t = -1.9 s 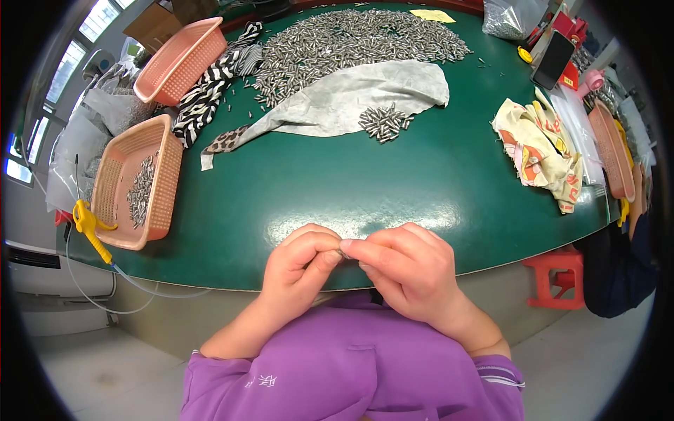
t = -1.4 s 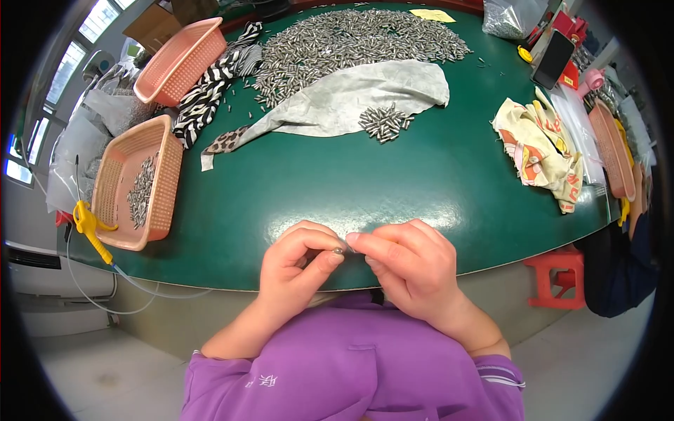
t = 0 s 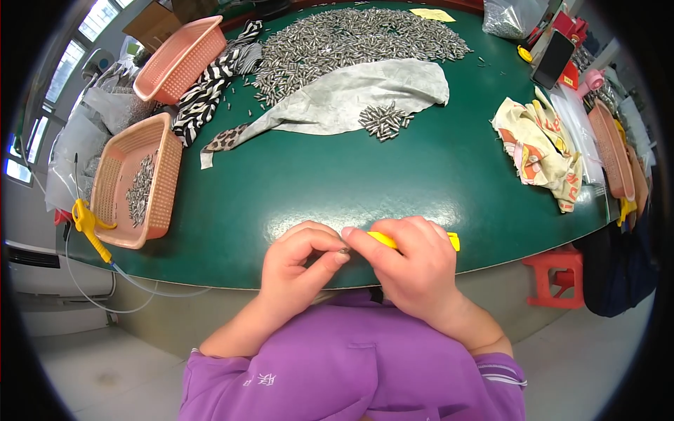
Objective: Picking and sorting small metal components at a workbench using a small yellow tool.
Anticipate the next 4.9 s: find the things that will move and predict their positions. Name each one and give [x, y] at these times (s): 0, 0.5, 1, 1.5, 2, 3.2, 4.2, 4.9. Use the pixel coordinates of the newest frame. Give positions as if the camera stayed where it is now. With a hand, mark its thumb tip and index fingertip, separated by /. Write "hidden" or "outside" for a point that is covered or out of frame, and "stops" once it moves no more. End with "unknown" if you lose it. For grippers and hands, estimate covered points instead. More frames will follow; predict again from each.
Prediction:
yellow utility knife: [400, 241] [411, 241] [421, 240] [416, 239] [416, 241] hidden [393, 247] [398, 245]
small metal pin: [344, 250] [229, 200] hidden hidden hidden hidden hidden hidden
small metal pin: hidden hidden hidden hidden [309, 149] [341, 247] stops
left hand: [342, 254]/[340, 248] [224, 202]/[229, 203] [262, 149]/[265, 132] [351, 128]/[349, 123] [306, 152]/[301, 145] [335, 249]/[337, 242] [335, 249]/[336, 244] [332, 244]/[339, 246]
right hand: [372, 251]/[350, 233] [390, 241]/[399, 229] [387, 245]/[390, 227] [380, 248]/[384, 228] [379, 251]/[379, 230] [372, 262]/[353, 241] stops

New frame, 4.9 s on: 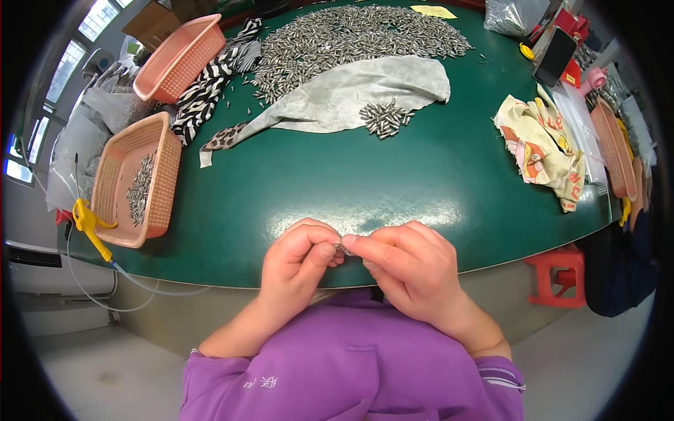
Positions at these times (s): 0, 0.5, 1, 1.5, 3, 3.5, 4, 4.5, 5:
yellow utility knife: [398, 244] [401, 242] hidden hidden [393, 251] [397, 245] [400, 238] [411, 233] [420, 227]
small metal pin: [339, 247] [341, 249] [340, 247] [341, 248] hidden [337, 252] [338, 251] [332, 248] [325, 246]
right hand: [369, 260]/[352, 240] [379, 252]/[351, 236] [370, 262]/[350, 241] [371, 260]/[352, 240] [369, 260]/[346, 241] [365, 265]/[344, 243] [379, 254]/[357, 232] [368, 265]/[350, 246] [393, 239]/[373, 214]

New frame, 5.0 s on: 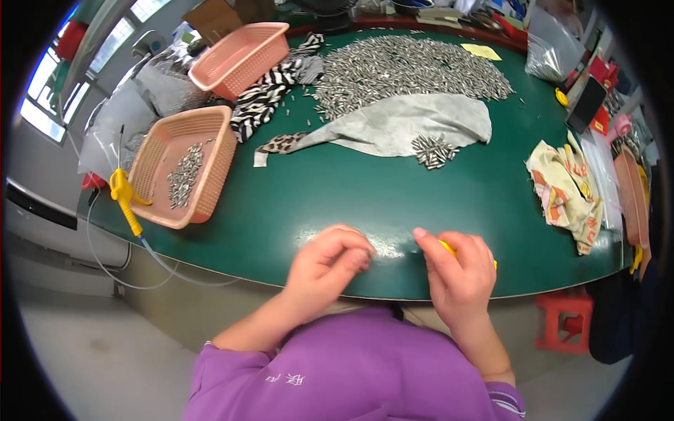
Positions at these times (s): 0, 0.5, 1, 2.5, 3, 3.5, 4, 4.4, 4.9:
yellow utility knife: [455, 250] [447, 260] [443, 263] hidden hidden hidden [431, 264] stops
left hand: [355, 246]/[360, 249] [239, 143]/[234, 125] [410, 152]/[412, 145] [373, 266]/[370, 249] [377, 268]/[376, 256] [379, 261]/[374, 254] [378, 267]/[377, 258] [378, 265]/[376, 257] [375, 259]/[379, 254]
right hand: [429, 259]/[417, 233] [415, 263]/[424, 253] [414, 267]/[418, 253] [405, 277]/[395, 254] [406, 278]/[396, 255] [403, 277]/[396, 257] [409, 273]/[400, 252] stops

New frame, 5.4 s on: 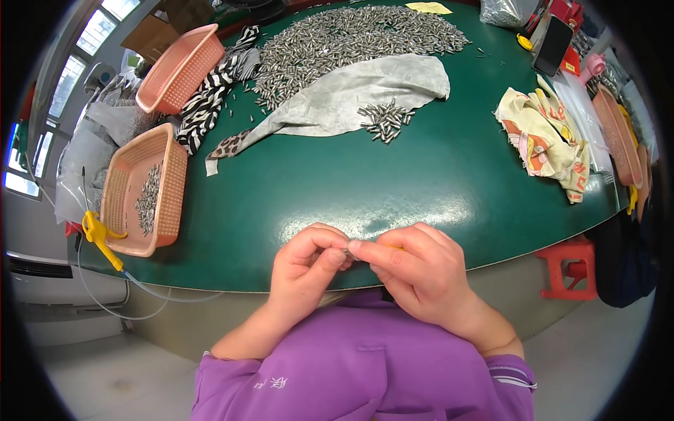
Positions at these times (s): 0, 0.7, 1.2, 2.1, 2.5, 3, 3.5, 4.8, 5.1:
yellow utility knife: [399, 249] [410, 237] [417, 228] [414, 236] [413, 238] [412, 239] [421, 232] [405, 239] hidden
small metal pin: hidden hidden hidden hidden hidden [330, 109] [324, 227] [345, 244] [346, 245]
left hand: [340, 252]/[345, 247] [340, 248]/[345, 247] [338, 249]/[346, 249] [157, 180]/[154, 173] [343, 129]/[349, 119] [324, 116]/[329, 104] [320, 231]/[317, 219] [339, 250]/[339, 239] [337, 248]/[338, 237]
right hand: [376, 266]/[357, 244] [379, 263]/[359, 240] [392, 240]/[370, 217] [383, 244]/[385, 227] [385, 246]/[383, 231] [382, 247]/[380, 234] [384, 245]/[385, 216] [384, 249]/[363, 232] [374, 259]/[356, 239]

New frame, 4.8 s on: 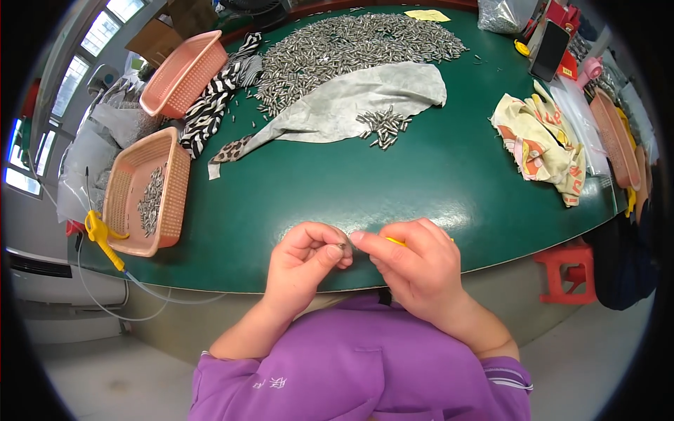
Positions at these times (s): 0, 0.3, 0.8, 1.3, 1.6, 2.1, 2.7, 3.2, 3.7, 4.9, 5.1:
right hand: [380, 252]/[359, 235] [370, 262]/[353, 242] [368, 261]/[353, 239] [371, 263]/[354, 241] [375, 261]/[353, 240] [379, 250]/[359, 226] [372, 260]/[352, 239] [376, 257]/[360, 236] [376, 256]/[354, 238] [374, 263]/[353, 240] [374, 263]/[348, 245]

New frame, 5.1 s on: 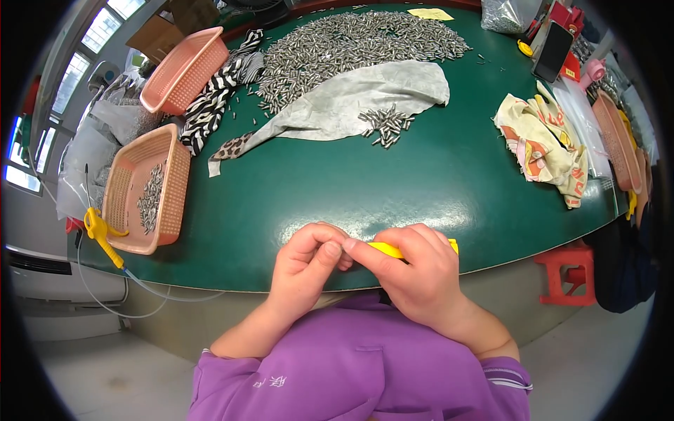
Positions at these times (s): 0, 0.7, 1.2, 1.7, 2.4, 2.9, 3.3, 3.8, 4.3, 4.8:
yellow utility knife: [397, 250] [398, 247] [399, 244] [395, 248] hidden hidden hidden [410, 235] [411, 246] [417, 238]
left hand: [335, 246]/[344, 246] [335, 245]/[343, 244] [336, 244]/[343, 246] [338, 244]/[344, 246] [335, 243]/[342, 245] [336, 244]/[345, 248] [337, 244]/[344, 246] [338, 244]/[347, 247] [336, 247]/[343, 244] [320, 242]/[321, 237]
right hand: [376, 263]/[350, 245] [374, 264]/[353, 241] [380, 257]/[358, 237] [375, 262]/[354, 240] [374, 263]/[356, 241] [377, 257]/[358, 236] [377, 262]/[356, 241] [384, 246]/[366, 224] [392, 244]/[391, 229] [391, 231]/[397, 215]

